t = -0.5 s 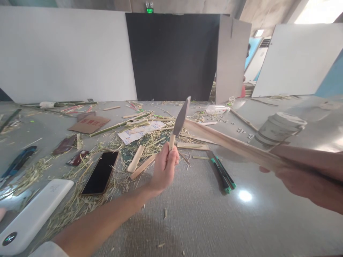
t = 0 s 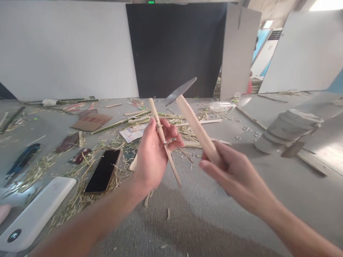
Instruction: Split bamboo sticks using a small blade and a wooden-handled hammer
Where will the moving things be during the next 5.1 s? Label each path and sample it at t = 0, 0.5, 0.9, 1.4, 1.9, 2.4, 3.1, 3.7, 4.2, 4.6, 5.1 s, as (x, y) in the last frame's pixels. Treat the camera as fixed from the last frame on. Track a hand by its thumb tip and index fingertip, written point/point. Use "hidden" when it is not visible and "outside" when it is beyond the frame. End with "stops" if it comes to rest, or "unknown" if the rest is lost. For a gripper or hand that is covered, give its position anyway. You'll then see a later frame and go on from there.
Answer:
wooden-handled hammer: (194, 126) (187, 127) (192, 131) (187, 139) (187, 140) (186, 142) (190, 136) (194, 136) stops
small wooden-handled blade: (158, 121) (160, 119) (163, 119) (157, 131) (157, 135) (157, 153) stops
flat bamboo stick: (175, 170) (177, 157) (184, 161) (177, 164) (178, 163) (177, 167) stops
left hand: (153, 116)/(169, 127) (153, 115)/(174, 125) (168, 121)/(175, 130) (158, 114)/(158, 118) (156, 114)/(157, 118) (157, 156)/(149, 156) (161, 153)/(145, 157) (160, 153)/(145, 155) (160, 155)/(145, 156) (158, 155)/(145, 158) (159, 154)/(142, 155)
right hand: (198, 159)/(209, 164) (174, 164)/(185, 161) (183, 158)/(189, 159) (178, 171)/(185, 165) (178, 174)/(187, 166) (183, 173)/(190, 168) (183, 170)/(191, 168) (185, 169)/(193, 168) (185, 170)/(193, 168) (183, 169)/(191, 169) (185, 173)/(192, 172)

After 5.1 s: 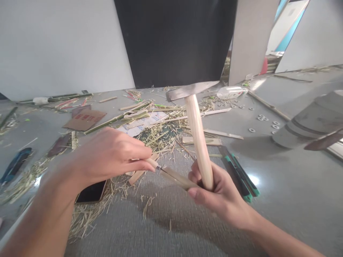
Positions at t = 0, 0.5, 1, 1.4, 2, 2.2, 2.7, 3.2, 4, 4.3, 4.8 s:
wooden-handled hammer: (198, 138) (200, 135) (207, 134) (209, 134) (211, 137) (200, 141) (205, 139) (189, 144) (205, 139) (201, 141) (192, 146)
small wooden-handled blade: (152, 163) (152, 162) (154, 163) (155, 161) (160, 151) (148, 146) hidden hidden (139, 160) stops
flat bamboo stick: (179, 179) (180, 178) (182, 176) (182, 174) (183, 175) (179, 178) (187, 170) (182, 172) (166, 158) (167, 159) (163, 161)
narrow bamboo strip: hidden hidden hidden hidden (190, 171) (186, 174) (191, 161) (186, 166) (192, 150) (189, 152) (187, 153)
left hand: (153, 165)/(132, 167) (155, 165)/(130, 168) (156, 164)/(133, 170) (158, 164)/(135, 168) (162, 154)/(138, 162) (150, 149)/(130, 158) (159, 155)/(155, 154) (183, 158)/(182, 165) (161, 146)/(161, 148) (162, 150)/(162, 151) (160, 151)/(158, 150)
right hand: (188, 190)/(197, 185) (190, 189)/(199, 181) (191, 185)/(201, 177) (192, 182)/(202, 175) (189, 188)/(201, 188) (186, 192)/(198, 187) (188, 174)/(199, 172) (184, 171)/(185, 172) (190, 161)/(198, 162) (188, 160)/(196, 162) (188, 160)/(193, 168)

